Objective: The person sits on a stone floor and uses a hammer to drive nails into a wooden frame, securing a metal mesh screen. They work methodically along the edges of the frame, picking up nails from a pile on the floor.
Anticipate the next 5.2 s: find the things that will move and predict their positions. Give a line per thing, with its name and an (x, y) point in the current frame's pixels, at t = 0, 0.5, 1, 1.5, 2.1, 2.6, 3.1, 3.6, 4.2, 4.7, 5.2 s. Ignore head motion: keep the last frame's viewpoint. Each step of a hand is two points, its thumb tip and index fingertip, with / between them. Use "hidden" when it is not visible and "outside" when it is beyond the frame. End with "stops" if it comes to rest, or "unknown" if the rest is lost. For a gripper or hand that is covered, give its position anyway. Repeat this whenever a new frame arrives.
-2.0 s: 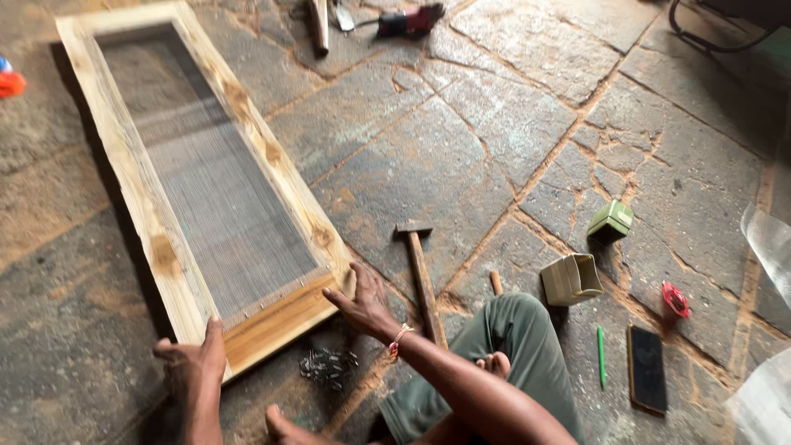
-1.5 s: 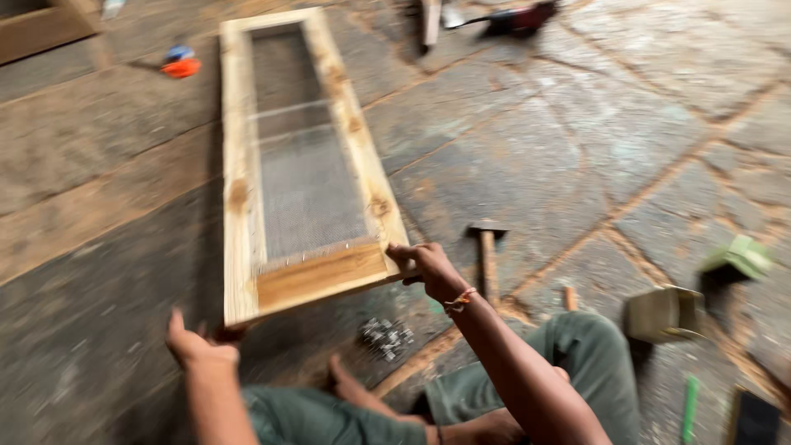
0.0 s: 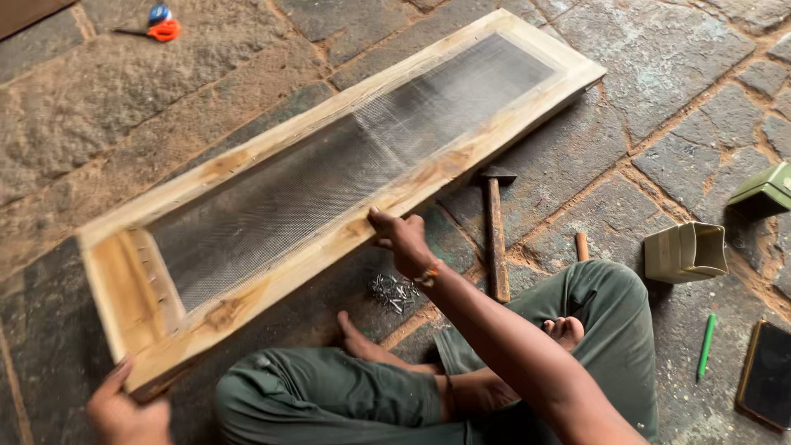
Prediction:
wooden frame with metal mesh screen: (352, 173) (346, 169) (312, 142) stops
hammer with wooden handle: (496, 225) (465, 201) (488, 191) (497, 192) (500, 196) (495, 197) (489, 192) (502, 180) (303, 156) (289, 151) (288, 165)
left hand: (115, 364)/(122, 343) (137, 355)/(134, 354) (360, 233)/(365, 238) (374, 227)/(375, 218) (383, 228)/(379, 226) (312, 214)/(308, 205) (280, 222)/(278, 228) (287, 221)/(284, 229) (288, 226)/(285, 233) stops
right hand: (372, 210)/(368, 215) (466, 206)/(481, 208) (499, 184)/(500, 204) (488, 200)/(505, 207) (492, 209)/(510, 216) (492, 207)/(509, 213) (489, 200)/(501, 204) (503, 180)/(506, 184) (326, 175)/(309, 169) (298, 178)/(294, 173) (320, 182)/(307, 180)

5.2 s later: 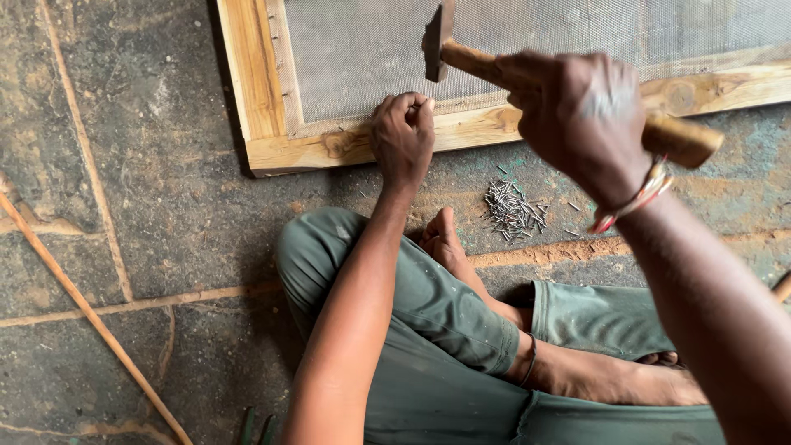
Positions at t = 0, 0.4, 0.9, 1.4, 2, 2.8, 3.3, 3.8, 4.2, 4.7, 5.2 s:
hammer with wooden handle: (544, 89) (525, 135) (519, 140) (528, 132) (524, 137) (516, 130) (514, 133) (507, 128) (485, 148) (491, 138) (476, 145)
left hand: (425, 102)/(422, 108) (426, 106)/(424, 109) (430, 109)/(428, 109) (383, 87)/(378, 75) (427, 103)/(424, 99) (432, 106)/(425, 109) (432, 104)/(424, 110) (265, 67)/(200, 50) (266, 74)/(212, 63) stops
right hand: (522, 83)/(506, 68) (509, 133)/(499, 109) (512, 140)/(503, 119) (519, 140)/(532, 122) (521, 144)/(529, 122) (514, 140)/(512, 113) (511, 143)/(507, 113) (500, 141)/(494, 134) (486, 149)/(471, 132) (497, 133)/(486, 110) (476, 139)/(464, 120)

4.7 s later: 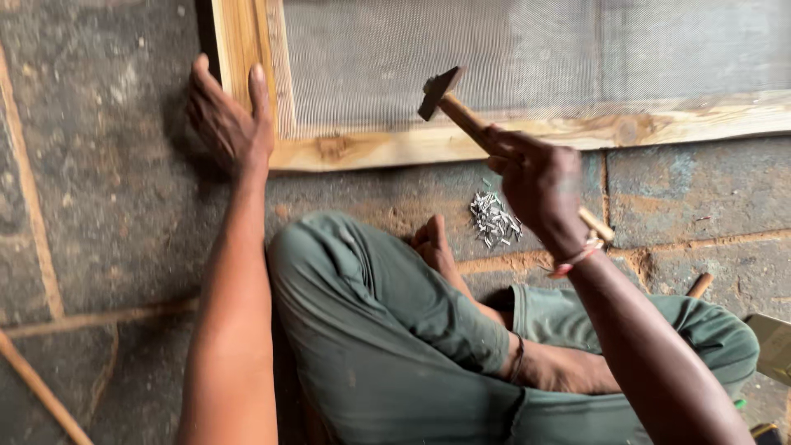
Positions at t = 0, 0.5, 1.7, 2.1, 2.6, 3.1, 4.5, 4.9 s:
hammer with wooden handle: (504, 151) (496, 155) (599, 263) (619, 275) (637, 276) (644, 278) (643, 277) (539, 139)
left hand: (259, 67)/(196, 49) (258, 71)/(199, 52) (384, 99)/(359, 44) (409, 76)/(373, 22) (537, 208)/(535, 217) (568, 213)/(557, 224) (378, 120)/(370, 127) (383, 121)/(376, 130)
right hand: (510, 147)/(501, 125) (496, 150)/(486, 132) (597, 271)/(602, 246) (619, 280)/(621, 257) (632, 272)/(641, 250) (638, 277)/(643, 256) (635, 273)/(647, 257) (525, 156)/(527, 111)

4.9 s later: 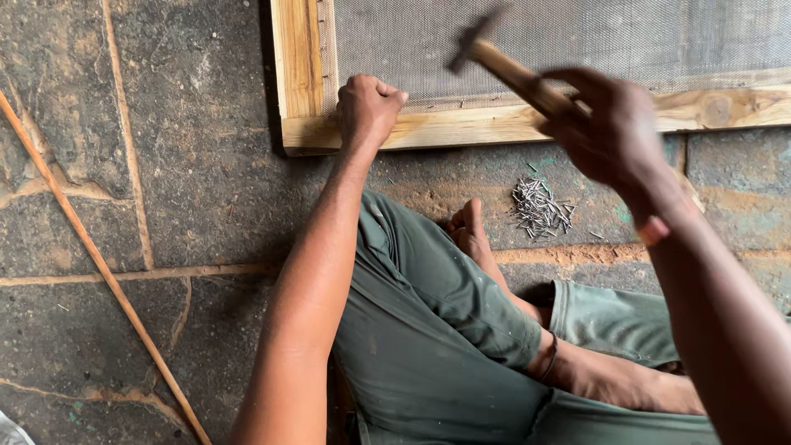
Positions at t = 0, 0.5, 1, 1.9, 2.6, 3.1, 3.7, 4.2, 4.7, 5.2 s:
hammer with wooden handle: (556, 104) (507, 70) (499, 94) (480, 114) (499, 109) (496, 120) (473, 135) (474, 133) (471, 124) (446, 140)
left hand: (405, 94)/(397, 103) (398, 99)/(390, 107) (398, 100)/(396, 107) (402, 100)/(398, 106) (404, 103)/(400, 103) (400, 105)/(400, 99) (405, 101)/(397, 102) (404, 106)/(401, 105) (296, 50)/(248, 36) (306, 56)/(259, 43)
right hand: (540, 124)/(543, 73) (481, 74)/(463, 54) (488, 101)/(477, 69) (480, 128)/(471, 99) (492, 112)/(481, 84) (486, 136)/(485, 90) (471, 149)/(458, 115) (477, 154)/(465, 117) (462, 175)/(481, 134) (444, 167)/(445, 127)

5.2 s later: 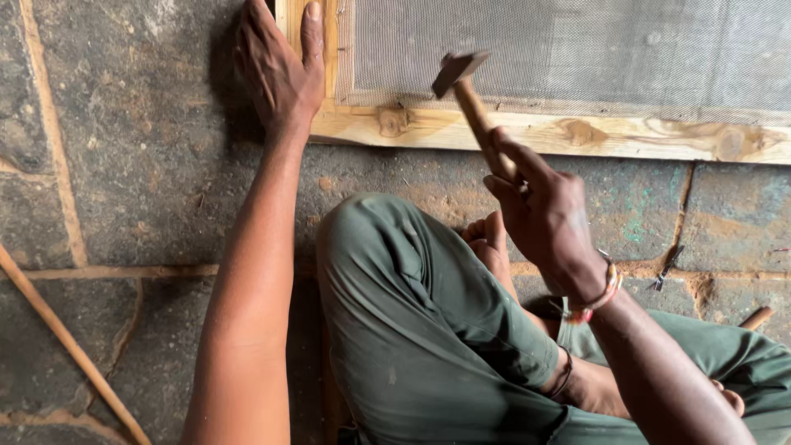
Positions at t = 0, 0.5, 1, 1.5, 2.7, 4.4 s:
wooden frame with metal mesh screen: (612, 47) (612, 47) (612, 47) (612, 47) (642, 39) (577, 43)
hammer with wooden handle: (497, 155) (491, 156) (516, 141) (518, 144) (576, 241) (629, 283)
left hand: (315, 16)/outside (320, 10)/outside (326, 26)/(265, 0) (329, 23)/outside (319, 14)/outside (557, 159)/(558, 156)
right hand: (490, 183)/(497, 139) (486, 185)/(491, 143) (511, 162)/(508, 124) (506, 162)/(504, 132) (573, 260)/(585, 214) outside

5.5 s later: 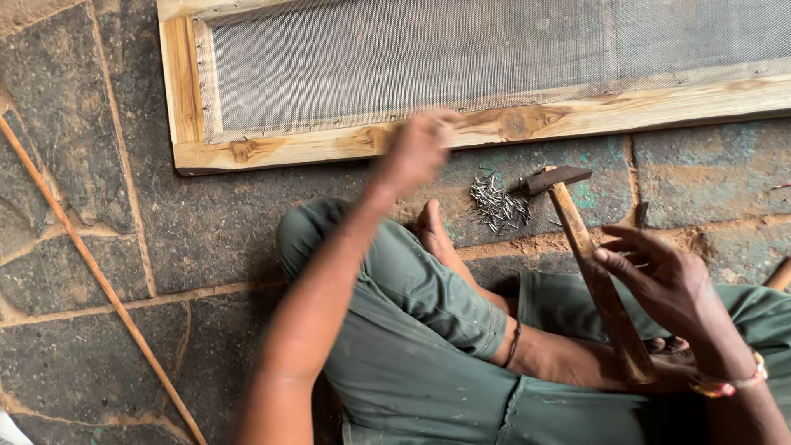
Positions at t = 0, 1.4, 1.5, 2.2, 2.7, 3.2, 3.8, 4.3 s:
hammer with wooden handle: (591, 262) (530, 121) (499, 105) (474, 84) (465, 74) (471, 103) (453, 142) (454, 147)
left hand: (442, 135)/(449, 127) (377, 105)/(371, 116) (378, 105)/(371, 116) (377, 110)/(374, 120) (380, 114)/(377, 120) stops
right hand: (603, 260)/(605, 231) (519, 129)/(509, 92) (487, 108)/(473, 76) (432, 80)/(430, 68) (439, 78)/(440, 66) (446, 104)/(436, 84) (441, 147)/(430, 119) (447, 150)/(430, 127)

